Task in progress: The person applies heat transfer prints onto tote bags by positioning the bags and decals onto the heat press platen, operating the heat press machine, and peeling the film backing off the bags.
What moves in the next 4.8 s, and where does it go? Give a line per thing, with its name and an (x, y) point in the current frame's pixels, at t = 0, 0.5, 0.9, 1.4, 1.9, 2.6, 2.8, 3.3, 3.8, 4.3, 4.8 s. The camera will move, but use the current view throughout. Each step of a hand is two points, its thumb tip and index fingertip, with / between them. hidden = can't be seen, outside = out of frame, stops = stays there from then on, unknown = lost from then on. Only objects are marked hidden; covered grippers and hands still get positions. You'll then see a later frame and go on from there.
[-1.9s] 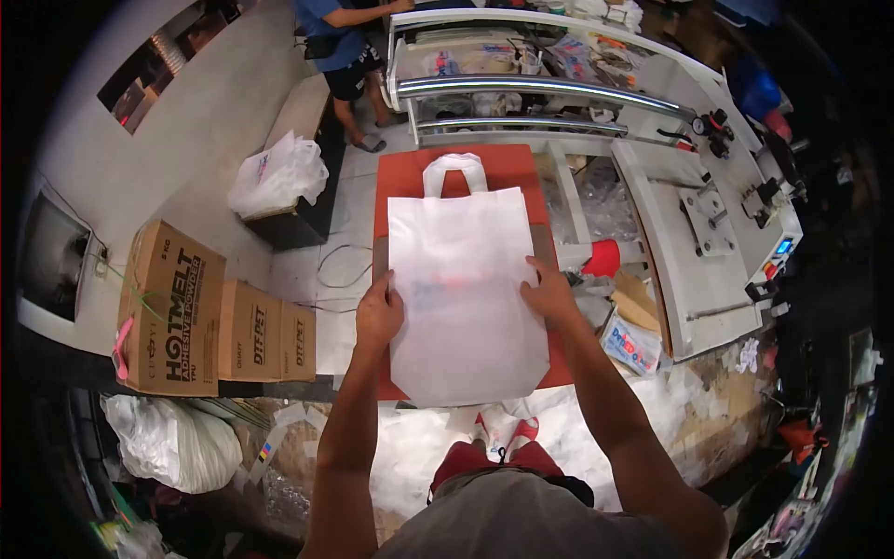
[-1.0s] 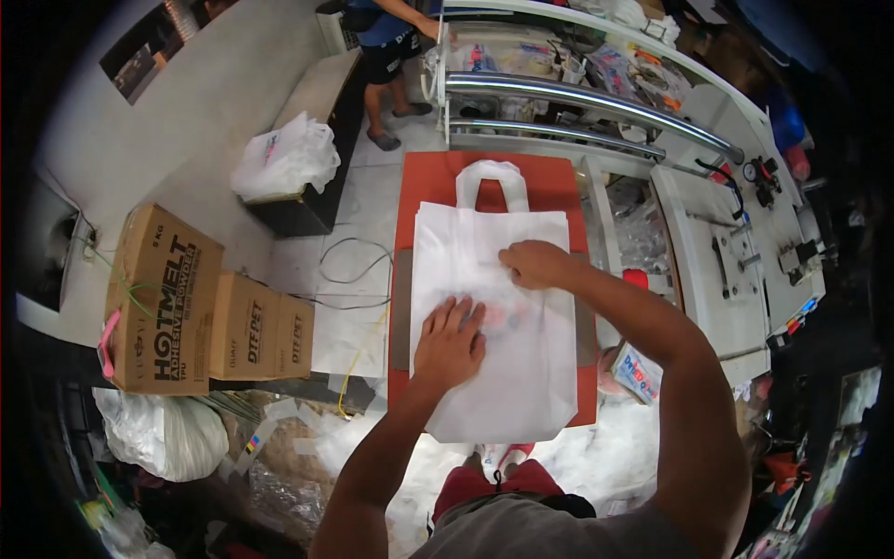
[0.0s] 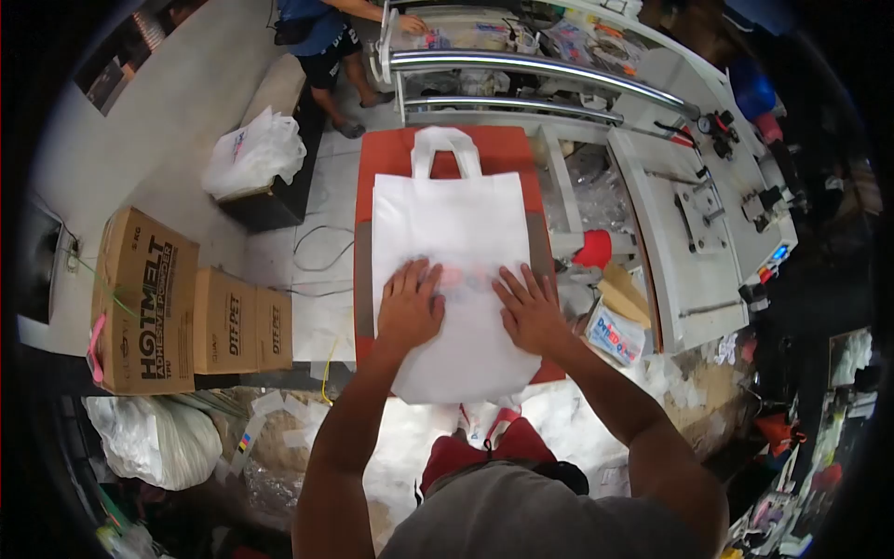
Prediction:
DepED logo transfer film: (615, 335) (615, 335) (615, 335) (612, 332) (615, 334) (626, 330) (586, 408) (506, 358) (450, 284) (443, 279) (444, 273)
left hand: (439, 298)/(438, 267) (337, 387)/(342, 388) (479, 483)/(474, 484) (488, 480)/(482, 481) (474, 476)/(470, 476) (489, 468)/(485, 467) (566, 438)/(563, 427) (443, 354)/(435, 342) (398, 269)/(392, 257) (393, 266)/(386, 256) (391, 262)/(384, 253)
right hand: (507, 312)/(500, 283) (619, 380)/(618, 379) (622, 343)/(633, 345) (628, 338)/(632, 345) (636, 344)/(637, 348) (643, 354)/(643, 354) (598, 417)/(593, 416) (575, 311)/(573, 308) (507, 272)/(504, 255) (500, 274)/(511, 249) (498, 264)/(507, 245)

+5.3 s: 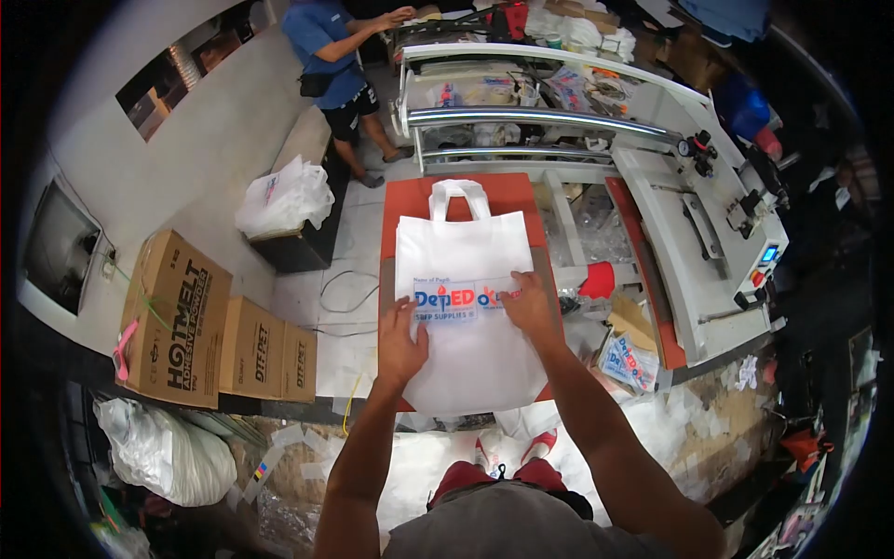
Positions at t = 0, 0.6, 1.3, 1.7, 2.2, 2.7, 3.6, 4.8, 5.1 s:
sliding heat press head: (701, 235) (701, 235) (701, 235) (706, 243) (644, 236) (530, 250) (472, 253) stops
left hand: (418, 322)/(412, 298) (425, 334)/(421, 310) (319, 393)/(316, 387) (403, 407)/(401, 404) (414, 440)/(413, 438) (404, 482)/(405, 488) (447, 517)/(445, 519) (567, 362)/(553, 353) (652, 396)/(649, 391)
right hand: (502, 292)/(515, 271) (504, 292)/(517, 271) (739, 313)/(748, 308) (741, 298)/(750, 296) (686, 322)/(697, 316) (571, 348)/(580, 345) (644, 519)/(646, 518) (701, 467)/(699, 470) (738, 393)/(737, 395)

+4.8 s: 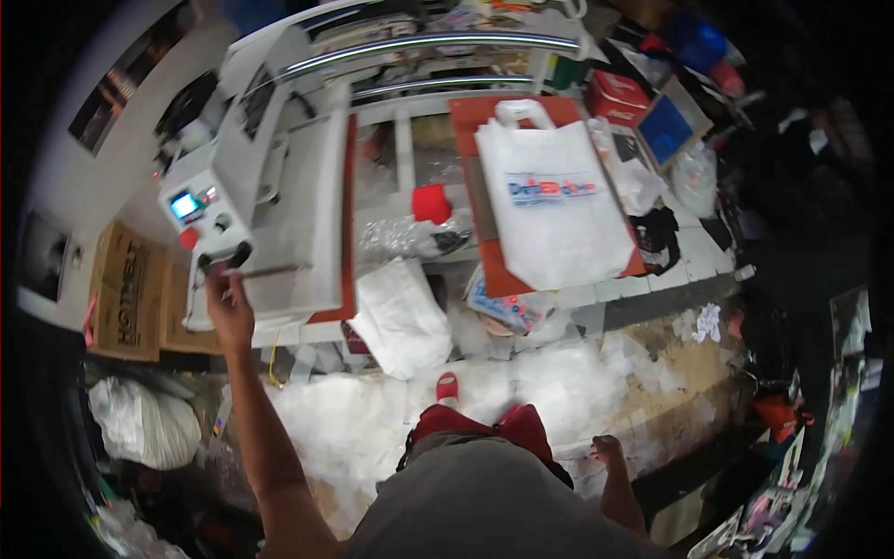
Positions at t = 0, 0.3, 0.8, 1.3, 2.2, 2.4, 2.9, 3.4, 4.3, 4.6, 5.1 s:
white tote bag: (402, 316) (402, 316) (402, 316) (402, 316) (398, 328) (396, 324) (394, 323) (427, 358) (683, 40) (564, 160) (552, 201)
left hand: (240, 272)/(233, 265) (390, 323)/(388, 316) (521, 303)/(519, 292) (458, 430)/(453, 427) (480, 540)/(480, 541) (488, 540)/(491, 542) (452, 512)/(456, 513) (392, 410)/(402, 399) outside (511, 161)/(515, 137) (510, 208)/(504, 190)
right hand: (594, 433)/(594, 437) (644, 345)/(644, 347) (602, 172)/(601, 165) (588, 174)/(589, 174) (430, 329)/(442, 315) (432, 330)/(446, 317) (429, 327)/(437, 322) (486, 358)/(488, 340) (809, 115)/(811, 89) (631, 164)/(626, 145) (615, 212)/(613, 202)

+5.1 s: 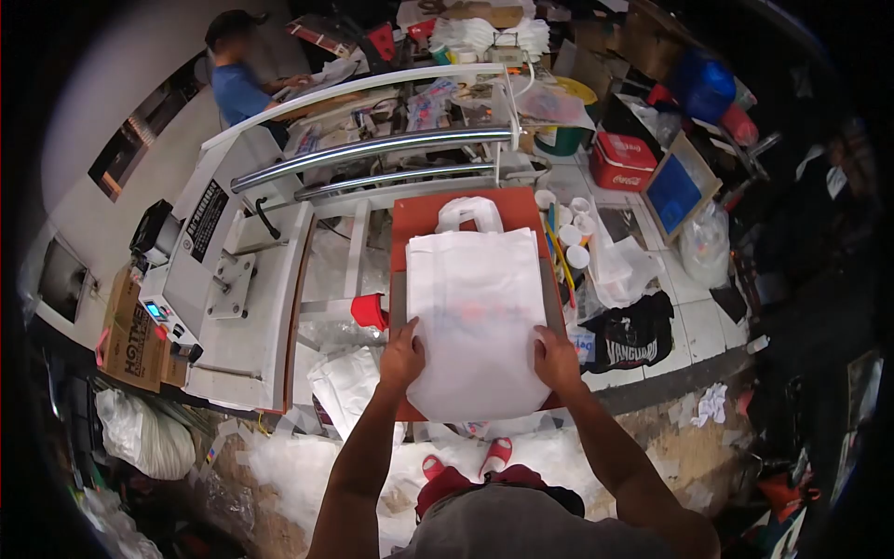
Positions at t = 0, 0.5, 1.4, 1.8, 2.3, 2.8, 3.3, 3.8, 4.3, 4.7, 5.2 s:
DepED logo transfer film: hidden hidden hidden hidden hidden (453, 397) (429, 498) (468, 318) (471, 309) stops
left hand: (416, 336)/(413, 317) (470, 298)/(469, 274) (436, 335)/(426, 306) (427, 338)/(423, 313) (362, 490)/(362, 484) outside (416, 498)/(414, 476) (416, 310)/(407, 298) (417, 298)/(410, 292) (231, 346)/(227, 345) (210, 356)/(198, 345)
right hand: (540, 340)/(540, 327) (495, 327)/(499, 299) (492, 320)/(496, 290) (496, 320)/(497, 288) (465, 470)/(465, 467) (480, 421)/(491, 417) (439, 486)/(432, 480) (523, 294)/(526, 281) (565, 304)/(572, 292) (645, 447)/(653, 443) (661, 446)/(662, 444)

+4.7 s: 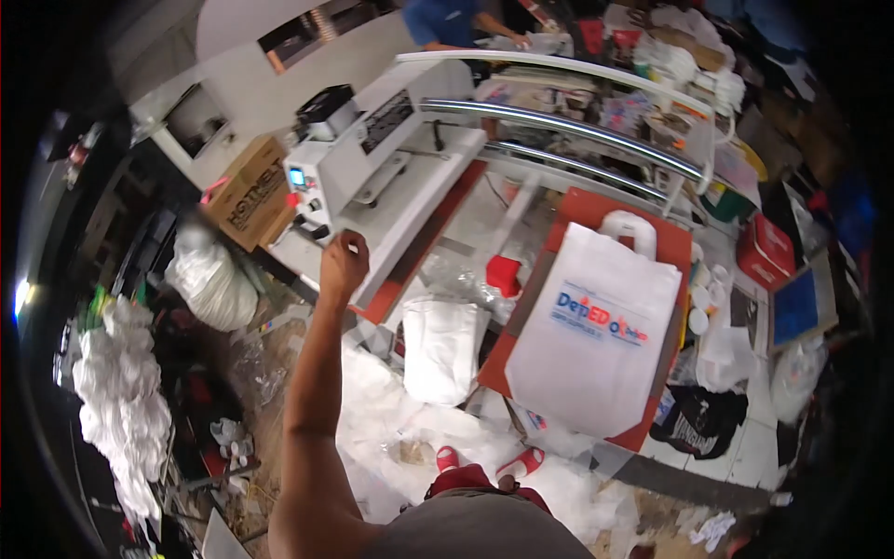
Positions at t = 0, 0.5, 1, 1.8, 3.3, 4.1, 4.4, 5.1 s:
DepED logo transfer film: hidden hidden (329, 229) (329, 229) (350, 221) hidden hidden hidden
sliding heat press head: (370, 184) (369, 186) (410, 231) (539, 277) (607, 301) stops
left hand: (363, 240)/(360, 237) (332, 240)/(323, 226) (345, 368)/(338, 374) (319, 418)/(318, 425) (276, 340)/(276, 344) (273, 340)/(273, 344) (260, 385)/(259, 389) (284, 399)/(284, 401)
right hand: (653, 529)/(660, 529) (667, 536)/(668, 535) (656, 421)/(663, 412) (448, 341)/(455, 333) (387, 221)/(391, 220) (415, 369)/(423, 377) (449, 383)/(462, 388) (451, 377)/(453, 381)

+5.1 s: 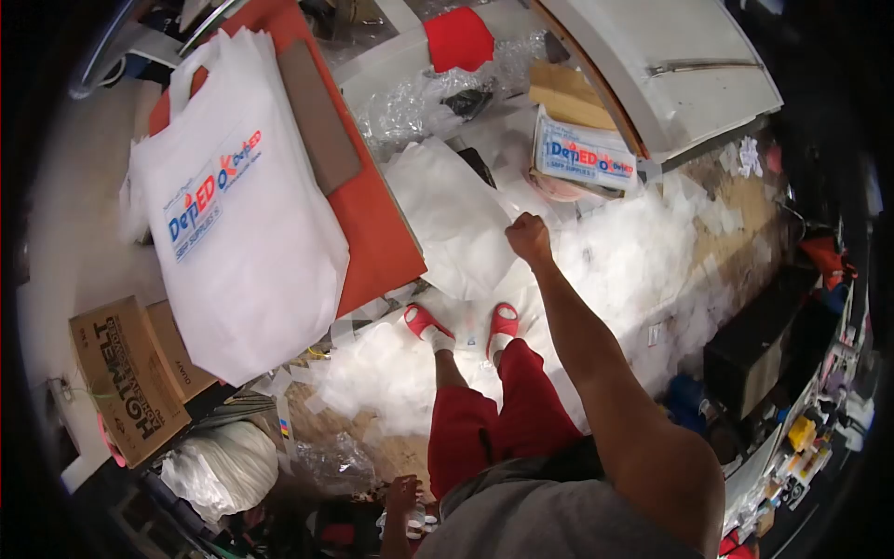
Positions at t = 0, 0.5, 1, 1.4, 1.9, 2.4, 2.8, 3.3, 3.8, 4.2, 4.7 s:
white tote bag: (450, 217) (410, 449) (399, 537) outside outside outside outside outside outside outside outside
left hand: (413, 475)/(415, 475) (379, 466)/(402, 446) (367, 507)/(362, 492) outside outside outside outside outside outside outside outside
right hand: (510, 223)/(516, 223) (533, 426)/(521, 409) (418, 540)/(430, 521) outside/(428, 542) outside outside outside outside outside outside outside/(492, 556)

